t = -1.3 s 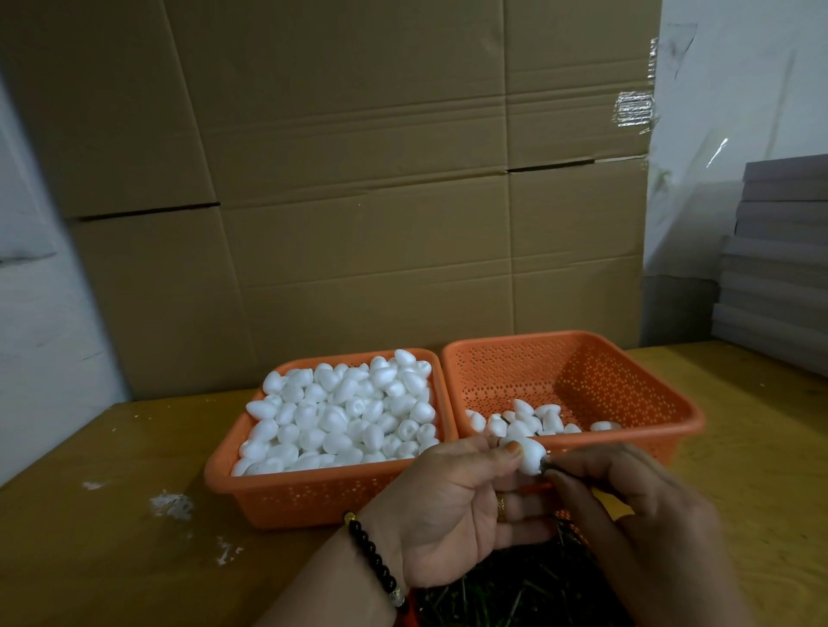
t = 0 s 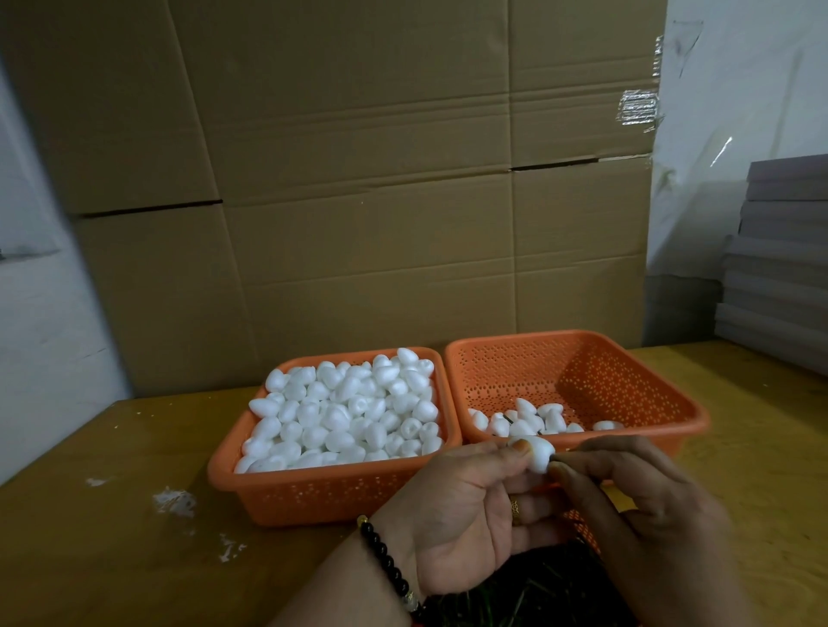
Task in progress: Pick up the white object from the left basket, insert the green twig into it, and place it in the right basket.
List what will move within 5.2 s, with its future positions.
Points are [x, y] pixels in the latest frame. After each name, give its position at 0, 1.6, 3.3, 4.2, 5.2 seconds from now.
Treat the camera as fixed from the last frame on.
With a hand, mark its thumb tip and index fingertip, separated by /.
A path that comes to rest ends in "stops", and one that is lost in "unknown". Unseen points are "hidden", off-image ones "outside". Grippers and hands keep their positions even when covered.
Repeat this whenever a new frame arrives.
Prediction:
white foam egg: [537, 454] [508, 399] hidden hidden hidden
white foam egg: hidden hidden hidden [482, 423] [508, 437]
left hand: [543, 451]/[568, 453] [506, 398]/[500, 387] [394, 401]/[406, 376] [496, 452]/[501, 402] [514, 447]/[515, 423]
right hand: [564, 470]/[549, 462] [542, 497]/[547, 481] [413, 602]/[392, 564] [510, 565]/[499, 562] [552, 481]/[553, 473]

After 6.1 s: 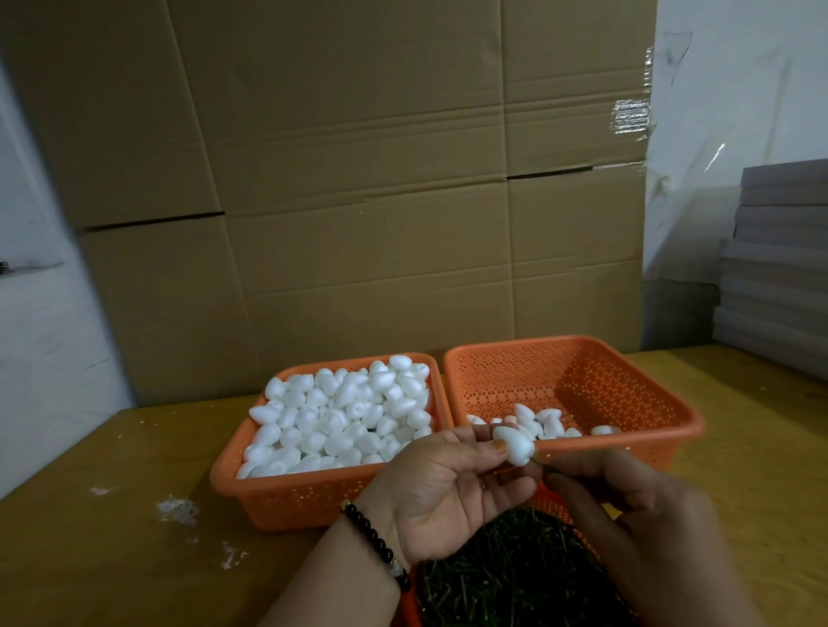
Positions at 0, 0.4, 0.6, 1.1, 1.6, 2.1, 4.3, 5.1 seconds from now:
white foam egg: [514, 445] [526, 454] [526, 455] [531, 458] [533, 456] [528, 453] [496, 431] hidden
green twig: [540, 464] [553, 465] [552, 468] [555, 468] [556, 466] [550, 464] [498, 432] hidden
white foam egg: hidden hidden hidden hidden hidden hidden [376, 400] [491, 429]
left hand: [516, 455]/[531, 436] [530, 465]/[538, 444] [531, 465]/[541, 447] [537, 467]/[546, 451] [539, 468]/[549, 450] [529, 461]/[534, 432] [384, 409]/[389, 386] [494, 432]/[502, 414]
right hand: [546, 483]/[543, 463] [551, 487]/[549, 462] [545, 487]/[549, 472] [549, 482]/[557, 476] [550, 473]/[557, 474] [544, 491]/[550, 449] [508, 622]/[488, 581] [544, 489]/[536, 477]

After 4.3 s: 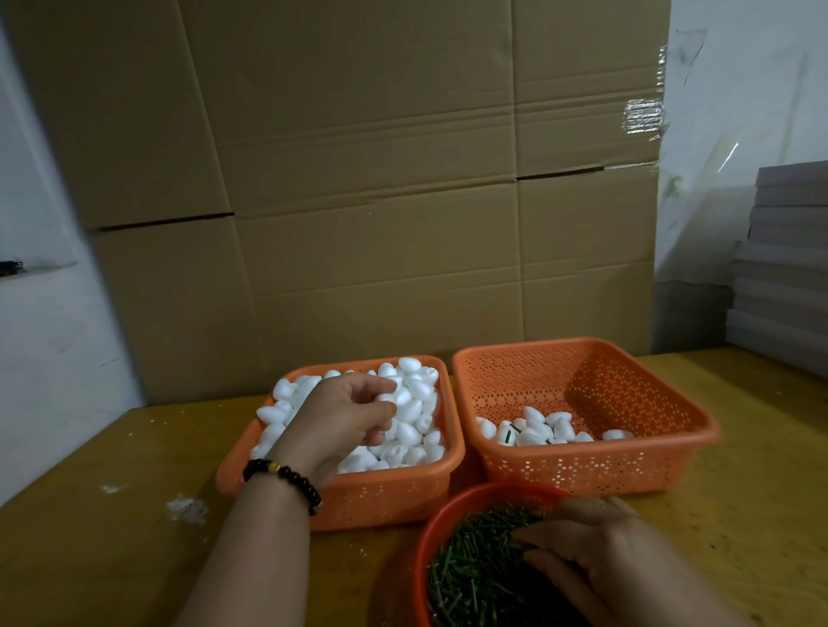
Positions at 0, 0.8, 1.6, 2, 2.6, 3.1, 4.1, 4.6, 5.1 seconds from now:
white foam egg: [386, 402] [503, 433] [530, 451] [536, 459] [514, 431] [523, 442] [532, 435] [546, 444] [536, 452]
green twig: hidden [540, 481] [557, 464] [559, 471] [556, 465] [558, 468] [561, 463] [569, 458] [571, 455]
left hand: [394, 411]/[399, 388] [507, 436]/[515, 418] [532, 441]/[554, 461] [541, 443]/[559, 474] [534, 457]/[530, 415] [543, 466]/[550, 418] [533, 452]/[543, 405] [551, 443]/[545, 435] [528, 410]/[555, 470]
right hand: outside/[500, 588] [557, 495]/[550, 483] [580, 481]/[565, 468] [578, 482]/[563, 472] [580, 482]/[566, 467] [583, 483]/[565, 470] [589, 478]/[574, 463] [597, 475]/[582, 459] [598, 474]/[583, 459]

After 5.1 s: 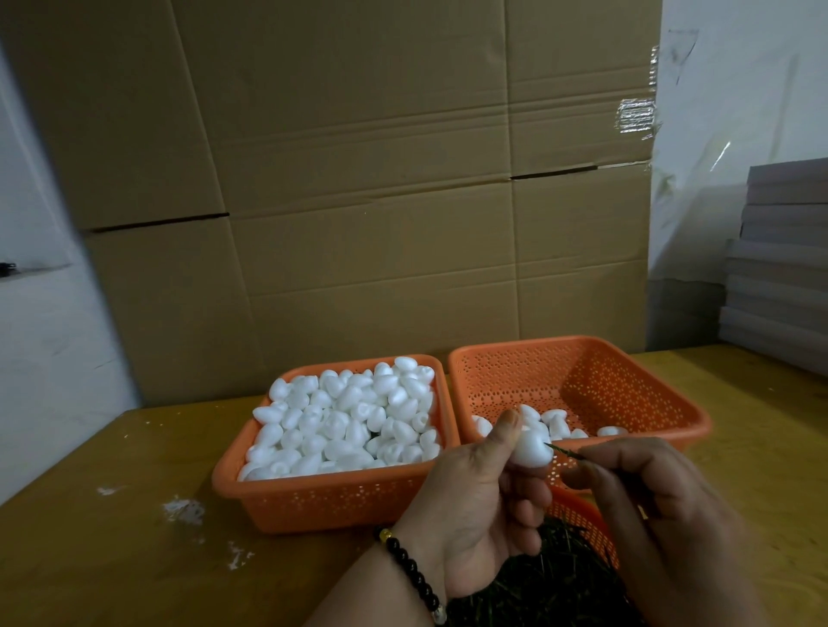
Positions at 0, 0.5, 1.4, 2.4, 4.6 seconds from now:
white foam egg: [530, 449] [528, 468] [536, 472] [527, 457] [484, 415]
green twig: [564, 451] [554, 473] [559, 479] [535, 457] hidden
left hand: [522, 407]/[549, 466] [535, 420]/[544, 480] [551, 442]/[561, 490] [528, 491]/[549, 442] [412, 424]/[426, 404]
right hand: [590, 469]/[576, 454] [573, 477]/[560, 469] [564, 492]/[552, 476] [548, 505]/[554, 453] outside

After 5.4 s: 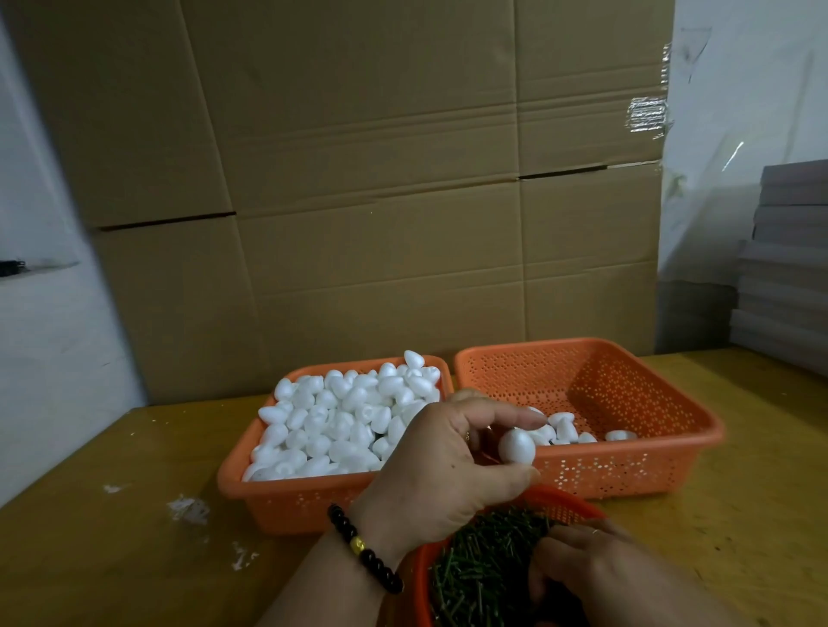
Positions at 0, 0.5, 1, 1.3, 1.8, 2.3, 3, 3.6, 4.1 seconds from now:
white foam egg: [516, 447] [530, 459] [525, 438] [526, 432] [523, 439] [531, 451] [541, 465] stops
green twig: hidden hidden hidden hidden [550, 494] [565, 466] [569, 476] [567, 477] [570, 470]
left hand: [539, 475]/[551, 423] [532, 472]/[560, 442] [523, 456]/[554, 424] [534, 449]/[541, 411] [530, 449]/[538, 427] [535, 451]/[551, 459] [553, 468]/[569, 476] stops
right hand: [503, 599]/[498, 567] outside [513, 610]/[507, 590] [524, 619]/[538, 596] [543, 511]/[534, 481] [585, 490]/[566, 459] [588, 484]/[574, 479] [582, 481]/[572, 477] [568, 484]/[566, 460]

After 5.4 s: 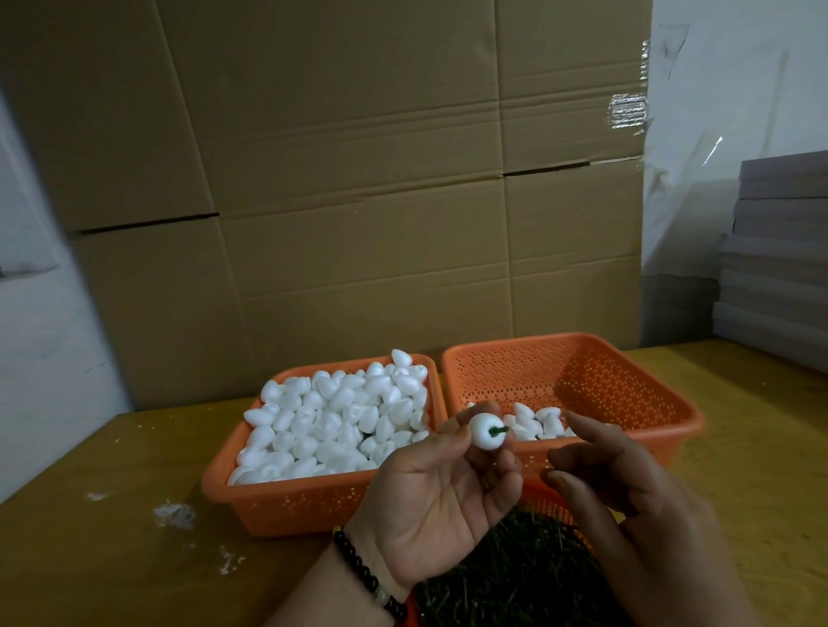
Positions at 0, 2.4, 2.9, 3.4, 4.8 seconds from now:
white foam egg: hidden hidden hidden [421, 415] [461, 401]
left hand: [499, 444]/[507, 414] [401, 407]/[407, 400] unknown

